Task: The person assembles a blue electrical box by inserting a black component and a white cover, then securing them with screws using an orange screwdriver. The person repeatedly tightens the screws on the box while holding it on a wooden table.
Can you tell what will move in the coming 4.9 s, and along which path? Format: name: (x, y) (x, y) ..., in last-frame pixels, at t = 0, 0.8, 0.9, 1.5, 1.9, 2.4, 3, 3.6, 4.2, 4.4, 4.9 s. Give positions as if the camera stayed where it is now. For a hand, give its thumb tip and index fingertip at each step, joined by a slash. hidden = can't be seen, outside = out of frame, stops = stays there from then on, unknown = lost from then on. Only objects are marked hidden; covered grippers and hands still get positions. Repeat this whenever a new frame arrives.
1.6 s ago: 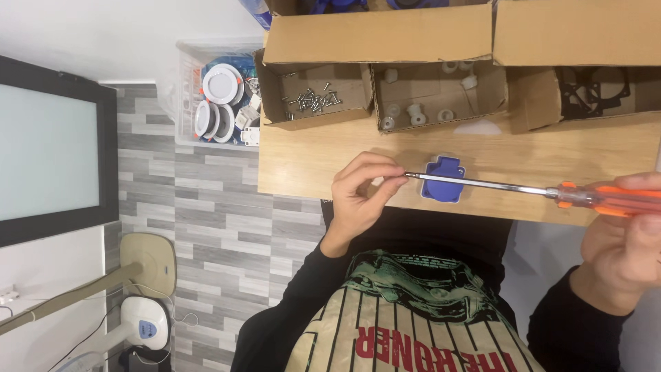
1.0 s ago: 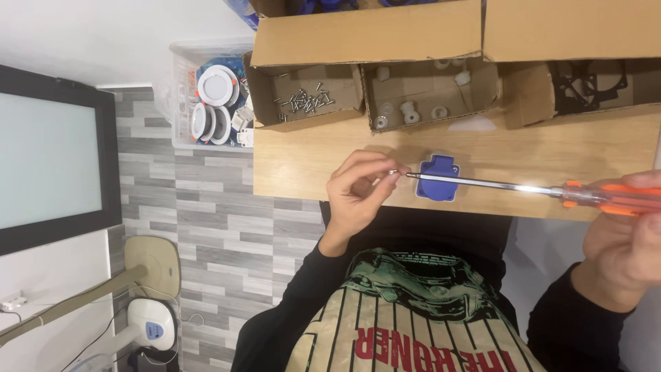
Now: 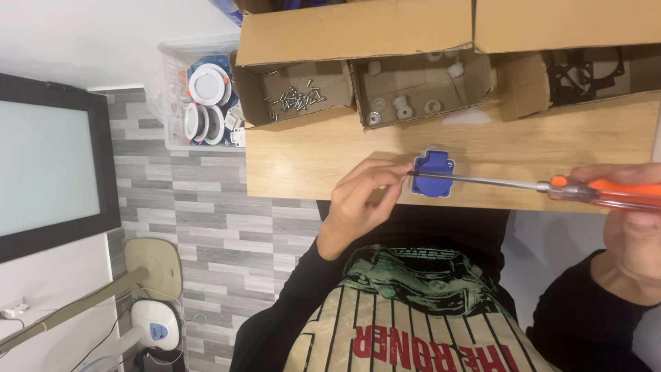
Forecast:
orange-handled screwdriver: (553, 188) (574, 207) (574, 207) (561, 215) (558, 209) (567, 215) (564, 224) (567, 212) (560, 215) (554, 217) (563, 223)
small silver screw: (406, 173) (455, 192) (457, 191) (467, 184) (471, 182) (471, 183) (474, 183) (476, 183) stops
left hand: (403, 179)/(400, 178) (428, 195)/(448, 169) (430, 195)/(448, 169) (445, 199)/(451, 171) stops
right hand: (636, 207)/(604, 176) (649, 230)/(622, 175) (648, 229)/(615, 177) (583, 239)/(553, 204) (508, 246)/(590, 190) (538, 236)/(589, 204) (601, 245)/(540, 221) (556, 240)/(622, 225) (498, 238)/(583, 185) (523, 246)/(612, 229) (575, 247)/(523, 215)

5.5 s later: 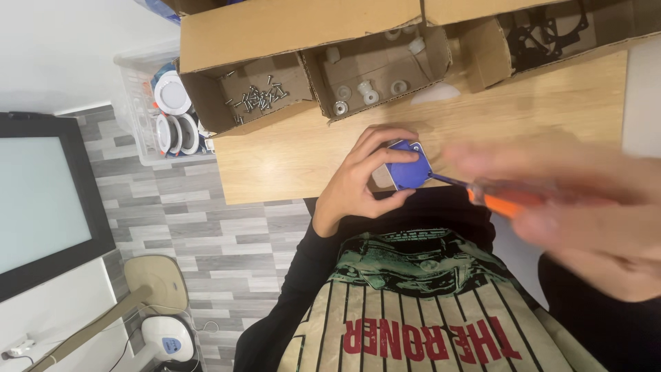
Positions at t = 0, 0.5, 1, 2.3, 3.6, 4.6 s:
blue electrical socket box: (407, 166) (407, 166) (408, 165) (400, 170) (384, 165) (388, 175)
orange-handled screwdriver: (506, 199) (506, 211) (505, 230) (555, 181) (332, 72) (511, 156)
small silver screw: hidden hidden hidden hidden (225, 86) (359, 164)
left hand: (416, 190)/(416, 160) (416, 191)/(416, 160) (417, 191)/(417, 159) (417, 201)/(407, 162) (407, 201)/(387, 147) (353, 178)/(348, 166)
right hand: (521, 224)/(486, 207) (503, 219)/(560, 238) (498, 280)/(451, 210) (575, 195)/(553, 183) (361, 81)/(376, 43) (590, 167)/(548, 147)

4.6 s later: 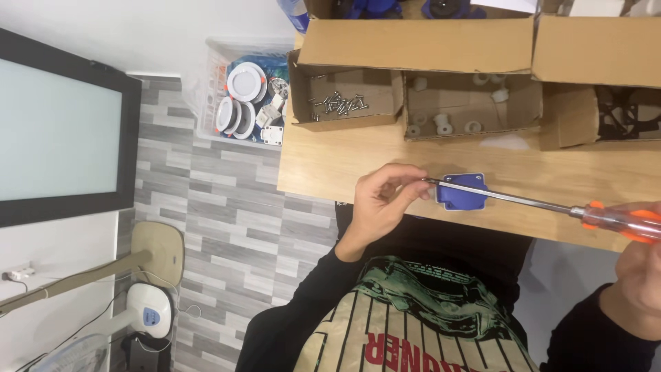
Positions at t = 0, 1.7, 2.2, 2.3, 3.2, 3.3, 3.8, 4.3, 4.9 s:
blue electrical socket box: (462, 192) (466, 198) (469, 200) (470, 200) stops
orange-handled screwdriver: (573, 212) (638, 242) (625, 230) (626, 229) (629, 240) (626, 254) (624, 256) (621, 269) (614, 243)
small silver screw: (423, 180) (487, 214) (497, 205) (499, 204) (507, 199) (507, 200) (503, 202) (502, 202) (508, 197)
left hand: (425, 187)/(424, 175) (458, 218)/(486, 181) (479, 224)/(489, 178) (480, 224)/(490, 179) (485, 222)/(495, 177) stops
right hand: (659, 241)/(613, 213) outside outside outside (657, 270)/(640, 190) outside/(613, 224) (595, 250)/(628, 249) (654, 281)/(590, 257) (591, 281)/outside

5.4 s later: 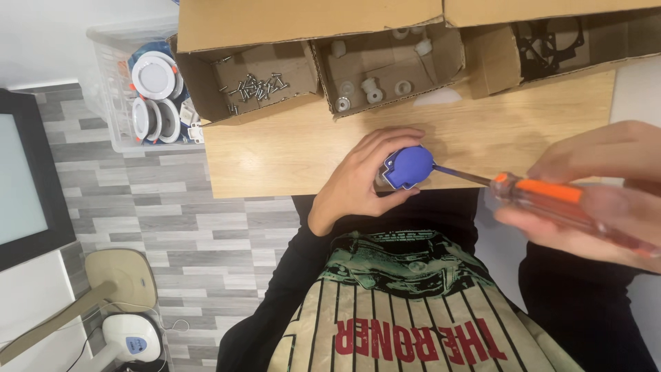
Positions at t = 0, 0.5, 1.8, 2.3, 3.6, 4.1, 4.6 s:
orange-handled screwdriver: (537, 194) (542, 193) (527, 198) (531, 201) (511, 205) (524, 175) (472, 149)
left hand: (422, 191)/(420, 143) (423, 191)/(422, 143) (425, 191)/(423, 143) (425, 190)/(423, 142) (427, 196)/(421, 142) (420, 198)/(413, 141) (415, 197)/(405, 142)
right hand: (509, 232)/(530, 189) (553, 216)/(534, 186) (543, 218)/(526, 190) (466, 240)/(547, 196) (520, 200)/(473, 191) (534, 182)/(532, 149) unknown

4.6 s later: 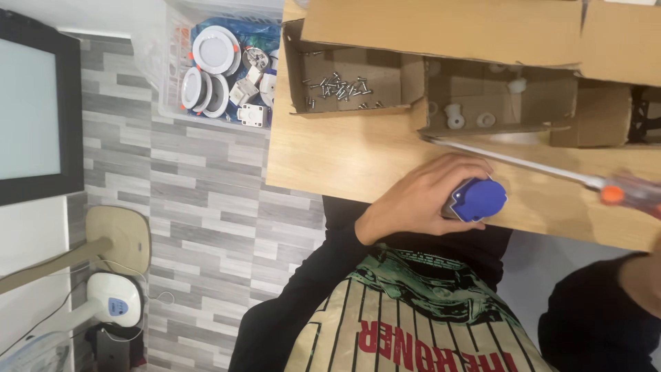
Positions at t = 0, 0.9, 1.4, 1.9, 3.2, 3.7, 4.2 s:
orange-handled screwdriver: (550, 197) (444, 92) (527, 134) (574, 184) (590, 209) (608, 216) (625, 223)
small silver screw: hidden (329, 61) (365, 100) (418, 156) (463, 199) (480, 197) (494, 195)
left hand: (482, 230)/(488, 177) (481, 233)/(486, 177) (481, 242)/(488, 178) (424, 177)/(427, 149) (462, 212)/(470, 202) (465, 232)/(510, 205) (492, 229)/(495, 182)

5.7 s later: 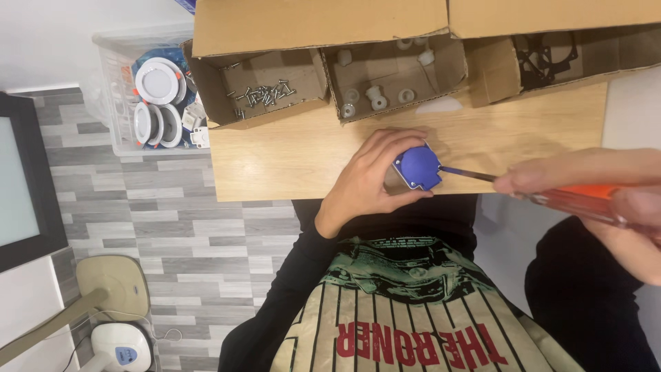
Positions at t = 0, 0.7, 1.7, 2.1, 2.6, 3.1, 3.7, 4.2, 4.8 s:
orange-handled screwdriver: (547, 194) (543, 184) (541, 176) (543, 176) (538, 191) (542, 191) (543, 186) (530, 188) (530, 202)
right hand: (607, 200)/(519, 176) (552, 143)/(491, 189) (518, 213)/(550, 157) (570, 179)/(524, 156) (483, 200)/(551, 168) (545, 222)/(545, 174) (553, 242)/(567, 158) (527, 221)/(523, 183) (542, 219)/(531, 198)

